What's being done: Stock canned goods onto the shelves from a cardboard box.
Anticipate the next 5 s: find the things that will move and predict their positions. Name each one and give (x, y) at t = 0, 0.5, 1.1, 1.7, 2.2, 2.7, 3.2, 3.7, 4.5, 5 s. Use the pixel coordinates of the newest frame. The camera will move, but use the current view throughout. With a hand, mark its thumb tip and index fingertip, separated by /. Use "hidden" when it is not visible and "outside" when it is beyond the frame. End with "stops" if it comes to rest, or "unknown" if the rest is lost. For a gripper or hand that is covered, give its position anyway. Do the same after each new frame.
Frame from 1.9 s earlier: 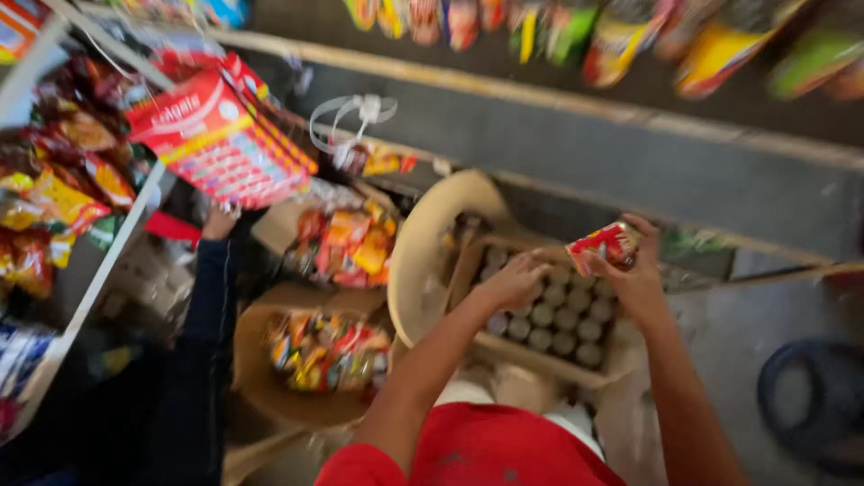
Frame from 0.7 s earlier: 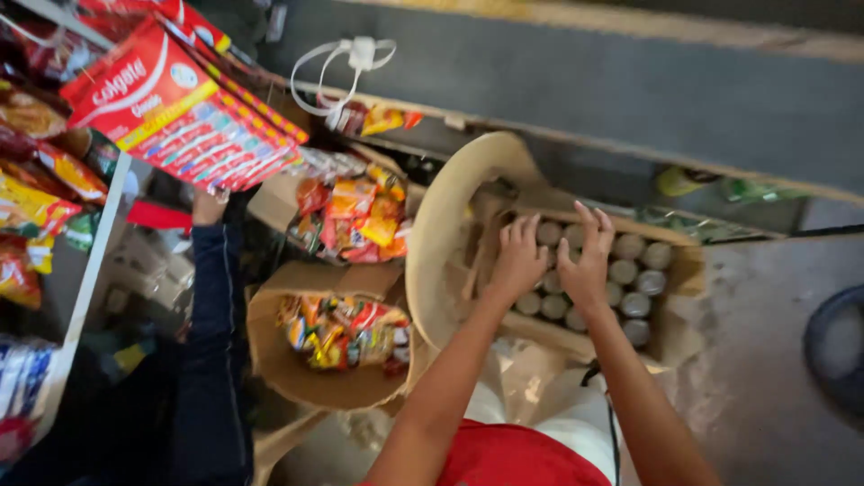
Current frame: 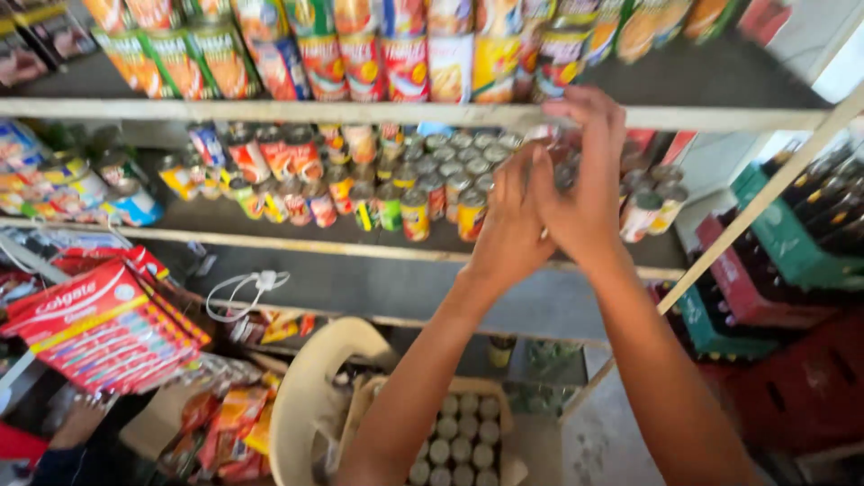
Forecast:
black Family's sardine can: (560, 63) (572, 71) (597, 111) (482, 351) (451, 422) (441, 411) hidden hidden hidden hidden
orange-red can: (499, 15) (499, 15) (499, 15) (499, 15) (499, 15) (499, 15) (499, 15) (499, 15) (533, 1) (576, 130)
left hand: (566, 220)/(547, 149) (570, 160)/(555, 110) (556, 168)/(551, 119) (457, 409)/(456, 386) (443, 453)/(437, 431) (428, 447)/(422, 414) (445, 321)/(438, 285) (567, 139)/(568, 80) (556, 135)/(541, 97) (520, 163)/(506, 126)
right hand: (542, 156)/(554, 108) (551, 101)/(592, 56) (568, 133)/(618, 142) (494, 358)/(515, 360) (442, 425)/(456, 423) (436, 436)/(439, 405) (461, 327)/(469, 301) (585, 143)/(602, 95) (524, 8)/outside (569, 141)/(631, 141)

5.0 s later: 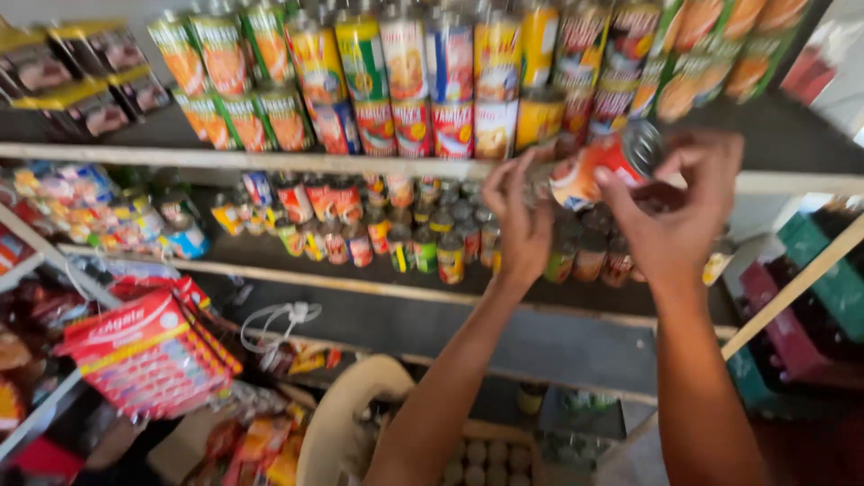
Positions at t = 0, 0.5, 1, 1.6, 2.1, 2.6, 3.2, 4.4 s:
orange-red can: (607, 165) (497, 395) (485, 460) (464, 434) hidden hidden hidden hidden
yellow can: (539, 119) hidden hidden hidden hidden hidden (520, 147) (456, 435)
left hand: (552, 195)/(539, 160) (479, 386)/(507, 389) (485, 477)/(477, 461) outside/(460, 456) (477, 447)/(476, 409) (516, 332)/(510, 294) (523, 222)/(525, 167) (455, 417)/(470, 429)
right hand: (601, 175)/(661, 176) (496, 408)/(520, 377) (493, 475)/(503, 450) (475, 466)/(473, 439) (484, 436)/(481, 409) (526, 323)/(521, 299) (532, 173)/(542, 123) (450, 456)/(457, 406)

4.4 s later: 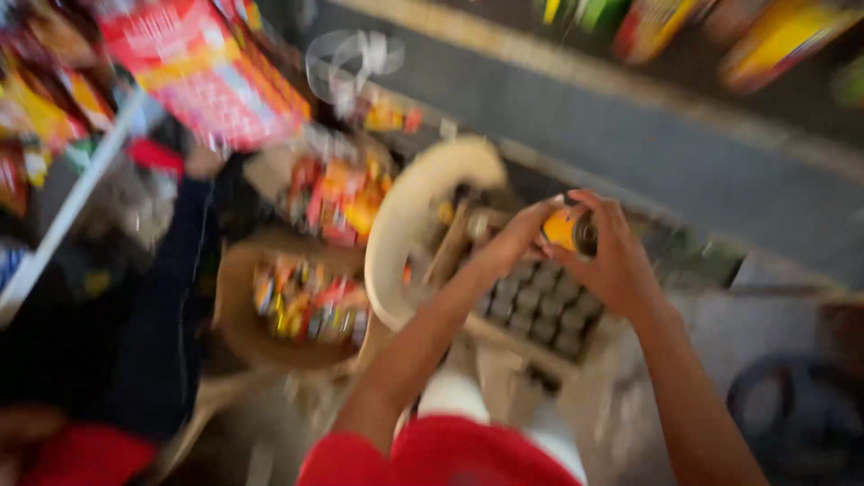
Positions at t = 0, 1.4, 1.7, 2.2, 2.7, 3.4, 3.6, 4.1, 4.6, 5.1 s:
left hand: (553, 200)/(566, 215) (577, 190)/(597, 152) (798, 61)/outside unknown
right hand: (550, 249)/(578, 192) (583, 197)/(602, 161) (807, 84)/outside unknown

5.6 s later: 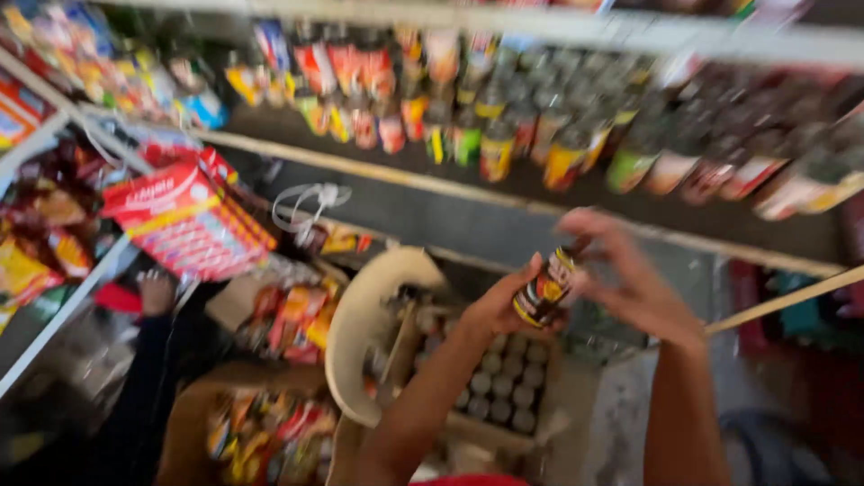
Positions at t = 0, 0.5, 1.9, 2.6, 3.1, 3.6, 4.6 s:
black Family's sardine can: (547, 288) (503, 366) hidden hidden hidden hidden hidden
green, red and white sardine can: hidden hidden outside outside (827, 16) (565, 315) (542, 315)
left hand: (527, 252)/(564, 284) (490, 370)/(497, 376) (711, 122)/(711, 43) (684, 58)/outside (659, 92)/(712, 6) (508, 364)/(516, 338) (505, 363)/(518, 332)
right hand: (573, 277)/(574, 230) (501, 382)/(512, 368) (726, 110)/(766, 62) outside (759, 38)/outside (555, 326)/(583, 304) (546, 329)/(542, 318)

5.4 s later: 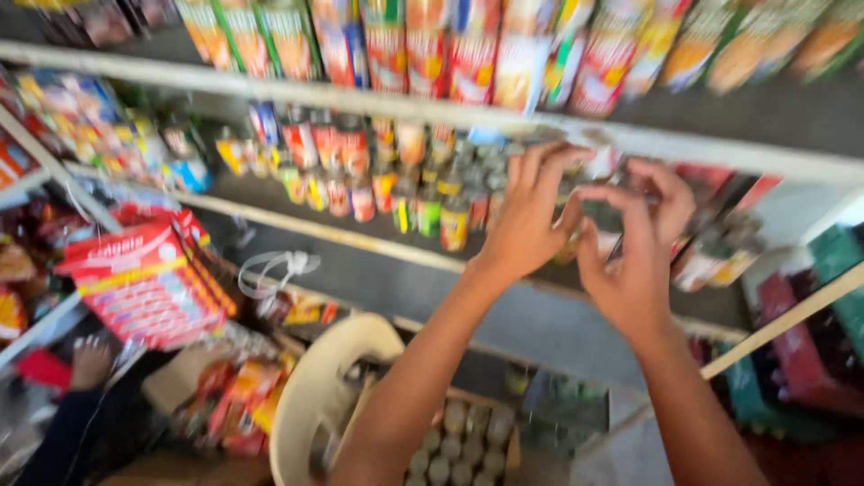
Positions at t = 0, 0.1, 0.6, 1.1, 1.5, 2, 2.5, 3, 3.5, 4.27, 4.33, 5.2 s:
green Young's Town sardine can: (618, 16) (618, 16) (618, 16) outside outside outside (545, 264) (450, 422) (423, 432) hidden hidden hidden
red Family's sardine can: (601, 74) (601, 74) (597, 49) (601, 66) (608, 88) (624, 82) (643, 74) hidden hidden hidden hidden (627, 91)
left hand: (578, 199)/(587, 149) (610, 141)/(618, 90) (612, 100)/(593, 7) (618, 98)/(572, 51) (670, 11)/outside (709, 30)/outside (583, 277)/(558, 240) (460, 424)/(452, 412) (424, 462)/(414, 421) (424, 397)/(426, 371) (431, 381)/(436, 355) (572, 180)/(583, 121)
right hand: (589, 222)/(593, 191) (620, 152)/(635, 111) (590, 77)/(604, 46) (601, 46)/(615, 27) (589, 74)/(626, 32) (597, 74)/(629, 61) (636, 85)/(743, 31) (431, 429)/(434, 400) (411, 439)/(420, 414) (430, 392)/(430, 373) (440, 378)/(439, 360) (601, 118)/(656, 52)

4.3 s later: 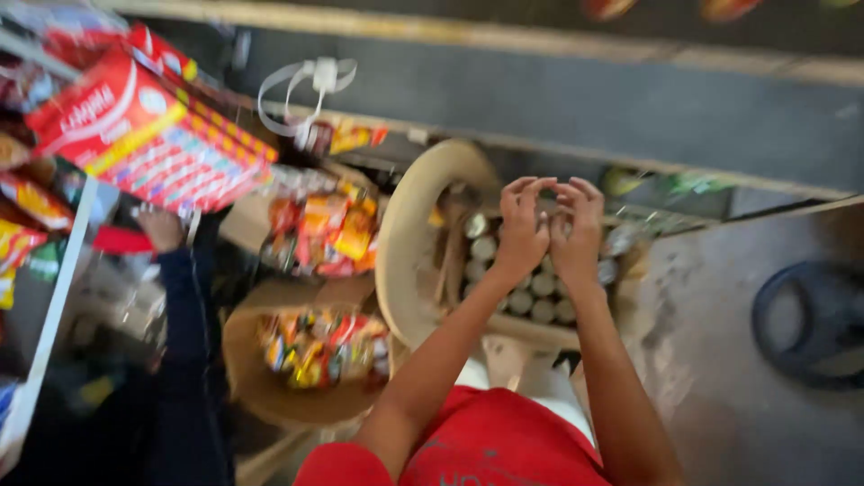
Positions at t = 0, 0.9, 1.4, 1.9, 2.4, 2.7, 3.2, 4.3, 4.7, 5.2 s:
red Family's sardine can: hidden hidden hidden (635, 242) (526, 289) (521, 283) hidden hidden hidden hidden
left hand: (544, 214)/(551, 181) outside outside (579, 304)/(574, 272) (526, 310)/(516, 297) (529, 314)/(504, 278) (512, 318)/(491, 284) outside unknown

